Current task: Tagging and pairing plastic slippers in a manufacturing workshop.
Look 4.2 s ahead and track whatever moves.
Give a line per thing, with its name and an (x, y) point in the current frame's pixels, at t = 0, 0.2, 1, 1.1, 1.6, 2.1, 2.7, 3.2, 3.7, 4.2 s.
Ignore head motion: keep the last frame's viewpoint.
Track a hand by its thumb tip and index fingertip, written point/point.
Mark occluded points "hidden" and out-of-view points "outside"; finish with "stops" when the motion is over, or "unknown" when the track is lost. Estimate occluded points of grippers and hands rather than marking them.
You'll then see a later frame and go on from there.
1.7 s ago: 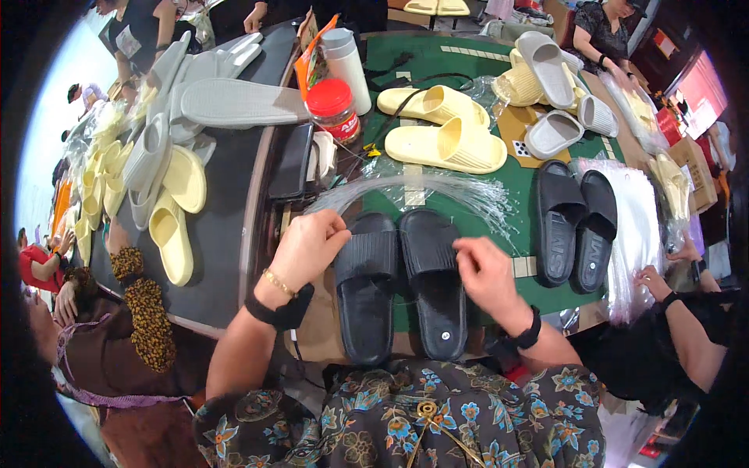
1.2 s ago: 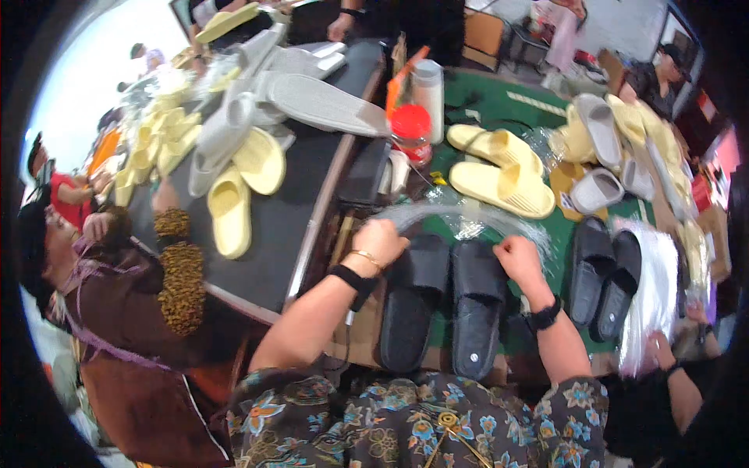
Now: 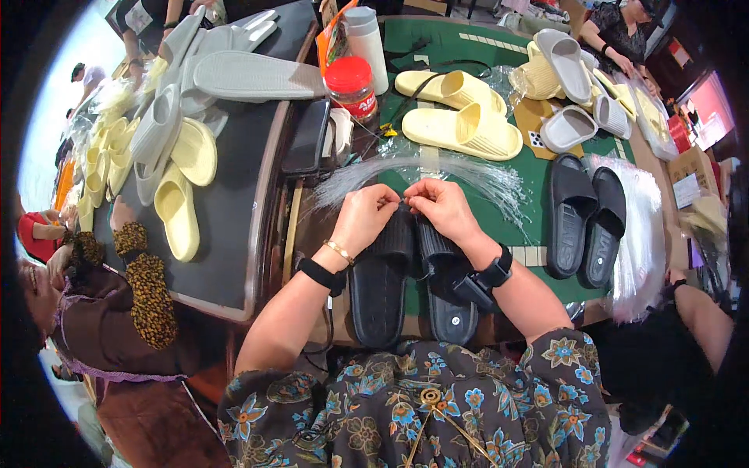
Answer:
black slipper (left foot): (379, 281) (379, 281) (379, 281) (379, 281) (379, 281) (379, 281) (379, 281) (379, 281) (379, 281) (383, 263)
black slipper (right foot): (447, 281) (447, 281) (447, 281) (447, 281) (447, 281) (447, 281) (447, 281) (447, 281) (449, 259) (455, 255)
left hand: (395, 205)/(393, 199) (395, 205)/(393, 198) (396, 207)/(393, 202) (396, 207)/(393, 201) (398, 206)/(394, 201) (399, 210)/(397, 207) (404, 207)/(400, 206) (386, 196)/(380, 186) (162, 132)/(128, 153) (152, 133)/(154, 133)
right hand: (413, 199)/(408, 195) (410, 203)/(406, 197) (409, 207)/(408, 201) (409, 206)/(408, 200) (409, 205)/(409, 201) (411, 209)/(410, 205) (417, 204)/(417, 202) (419, 209)/(418, 198) (419, 279)/(446, 274) (427, 255)/(444, 266)

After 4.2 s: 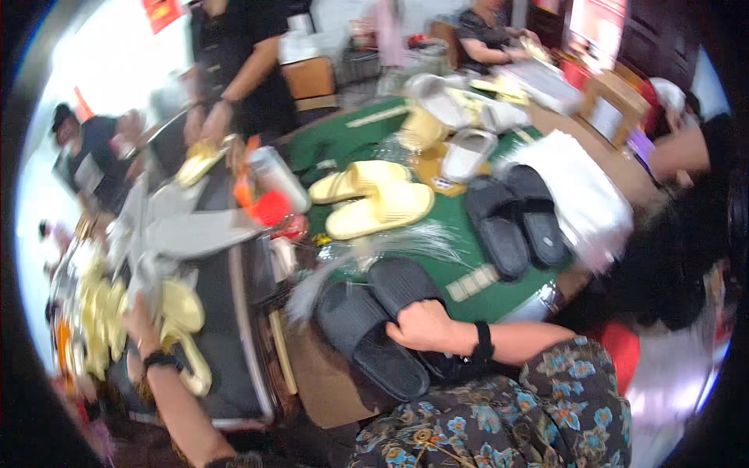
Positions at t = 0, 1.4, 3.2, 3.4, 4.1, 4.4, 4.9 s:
black slipper (left foot): (370, 339) (505, 172) stops
black slipper (right foot): (424, 310) (545, 198) stops
light gray slipper (left foot): (143, 275) (439, 324) (396, 339) (389, 346) (378, 349) (382, 353) (387, 340)
light gray slipper (right foot): hidden (459, 281) (441, 311) (430, 320) stops
clear plastic loop tie: hidden hidden hidden hidden (353, 243) (339, 245) (374, 202)
left hand: (149, 283)/(150, 283) (413, 379)/(378, 331) (371, 313)/(346, 286) (383, 346)/(360, 317) (379, 356)/(348, 332) (384, 377)/(356, 353) (383, 342)/(365, 324)
right hand: (401, 320)/(422, 322) (486, 237)/(465, 231) (438, 276)/(436, 259) (430, 298)/(430, 275) (354, 245)/(357, 237) (345, 245)/(349, 244) (376, 188)/(375, 192)

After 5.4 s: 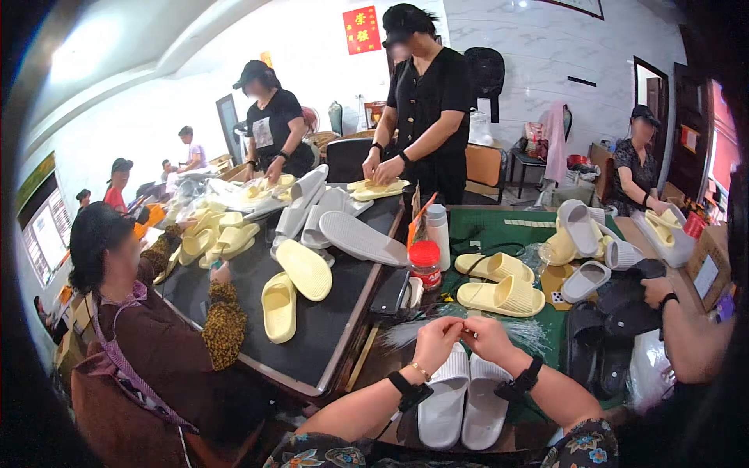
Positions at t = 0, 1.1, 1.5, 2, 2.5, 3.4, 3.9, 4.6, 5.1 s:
clear plastic loop tie: (462, 330) (418, 301) (373, 303) (397, 332) (430, 445) (462, 398) (466, 385) stops
left hand: (460, 325)/(457, 318) (418, 299)/(430, 308) (347, 291)/(352, 300) (397, 336)/(403, 350) (423, 408)/(417, 421) (439, 424)/(440, 408) (438, 395)/(445, 387) (426, 351)/(420, 352) (435, 356)/(434, 352)
right hand: (461, 336)/(463, 332) (494, 322)/(495, 319) (497, 325)/(497, 323) (478, 375)/(472, 360) (464, 447)/(471, 445) (480, 399)/(482, 397) (491, 398)/(487, 387) (505, 346)/(507, 346) (500, 351)/(499, 346)

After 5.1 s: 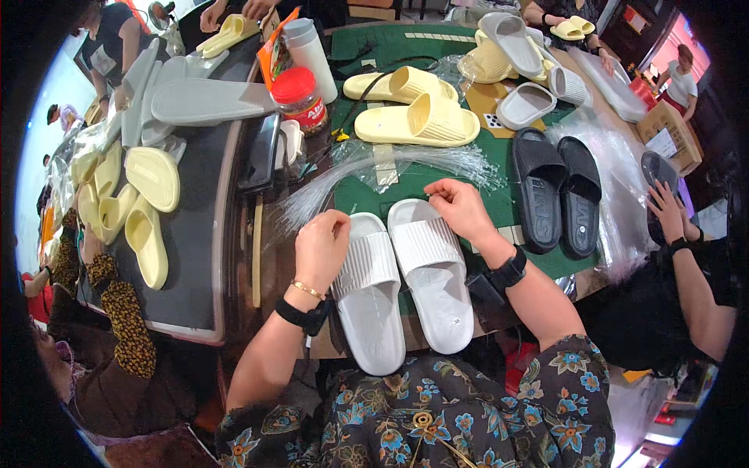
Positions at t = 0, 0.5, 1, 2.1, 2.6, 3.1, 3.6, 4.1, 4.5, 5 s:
light gray slipper (left foot): (369, 292) (369, 292) (369, 292) (369, 292) (369, 292) (384, 297) (568, 146) (536, 152) stops
light gray slipper (right foot): (431, 275) (431, 275) (431, 275) (431, 275) (420, 289) (464, 280) (598, 181) (591, 191) stops
yellow slipper (left foot): (146, 242) (146, 242) (146, 242) (146, 242) (146, 242) (158, 245) (169, 230) (364, 254) (359, 272) (361, 273)
yellow slipper (right foot): (152, 178) (152, 178) (152, 178) (152, 178) (152, 178) (152, 178) (254, 246) (400, 277) (428, 267) (419, 274)
clear plastic loop tie: (396, 257) (382, 214) (380, 216) (390, 224) hidden hidden hidden hidden hidden hidden
left hand: (345, 224)/(343, 219) (372, 225)/(371, 223) (370, 225)/(369, 223) (382, 228)/(381, 225) (265, 200)/(249, 181) (153, 216)/(153, 207) (160, 284)/(147, 225) (342, 328)/(324, 249) (382, 314)/(370, 265) (383, 318)/(377, 281)
right hand: (433, 198)/(429, 192) (393, 212)/(391, 206) (390, 215)/(386, 210) (396, 224)/(397, 223) (414, 260)/(406, 221) (435, 251)/(415, 231) (612, 158)/(618, 128) (421, 258)/(419, 226) (448, 230)/(454, 207) (425, 186)/(426, 171)

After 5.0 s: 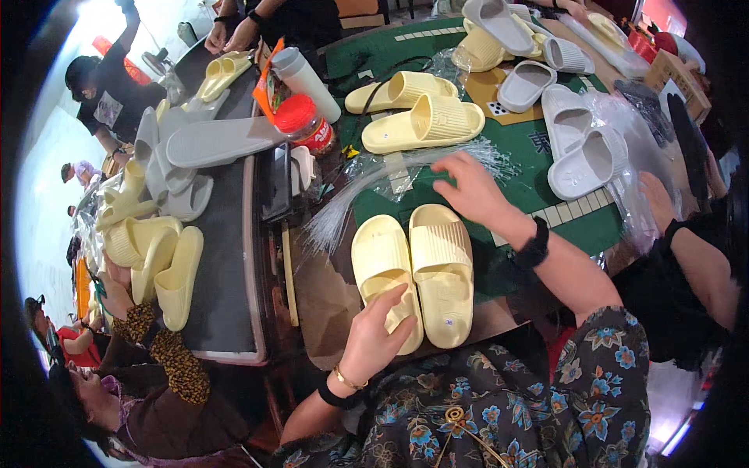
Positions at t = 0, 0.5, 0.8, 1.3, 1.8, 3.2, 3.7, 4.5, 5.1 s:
clear plastic loop tie: hidden (373, 153) (380, 143) (394, 121) (420, 141) (331, 259) (393, 301) (413, 362) (411, 360)
left hand: (413, 321)/(403, 287) (384, 338)/(377, 317) (381, 332)/(376, 314) (400, 328)/(395, 307) (407, 312)/(404, 294) (305, 264)/(319, 255) (342, 286)/(361, 286) (387, 332)/(384, 345) (383, 319)/(381, 333)
right hand: (438, 187)/(437, 172) (383, 153)/(380, 151) (384, 140)/(387, 140) (395, 114)/(399, 118) (427, 113)/(427, 117) (446, 171)/(438, 165) (434, 314)/(437, 319) (438, 379)/(449, 381) (433, 377)/(446, 381)

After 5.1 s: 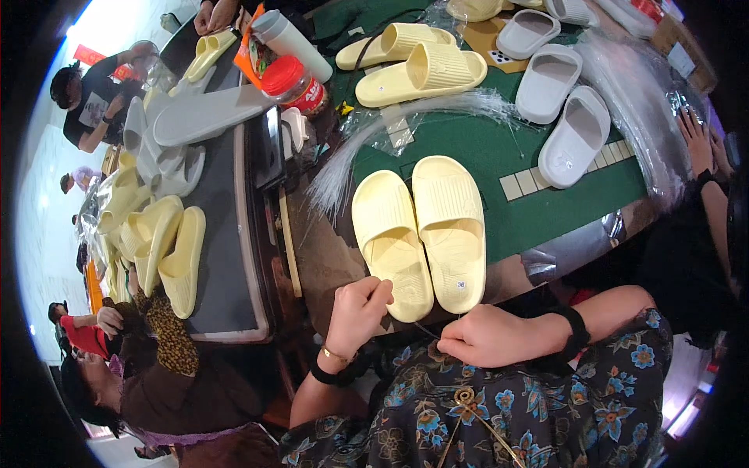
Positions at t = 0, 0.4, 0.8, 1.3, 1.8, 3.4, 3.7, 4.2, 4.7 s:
clear plastic loop tie: (419, 328) (422, 328) (418, 333) (411, 325) (428, 267) (427, 220) (423, 219) (405, 194) (406, 209)
left hand: (388, 284)/(387, 299) (385, 286)/(384, 302) (387, 287)/(385, 304) (384, 281)/(382, 297) (402, 253)/(388, 257) (383, 205)/(366, 195) (372, 200)/(367, 192) (365, 198)/(355, 194) (409, 285)/(407, 256)
right hand: (443, 345)/(457, 349) (448, 353)/(465, 354) (446, 356)/(464, 356) (441, 344)/(454, 347) (446, 270)/(455, 277) (440, 157)/(444, 156) (435, 145)/(439, 145) (399, 171)/(401, 169) (399, 177)/(403, 175)

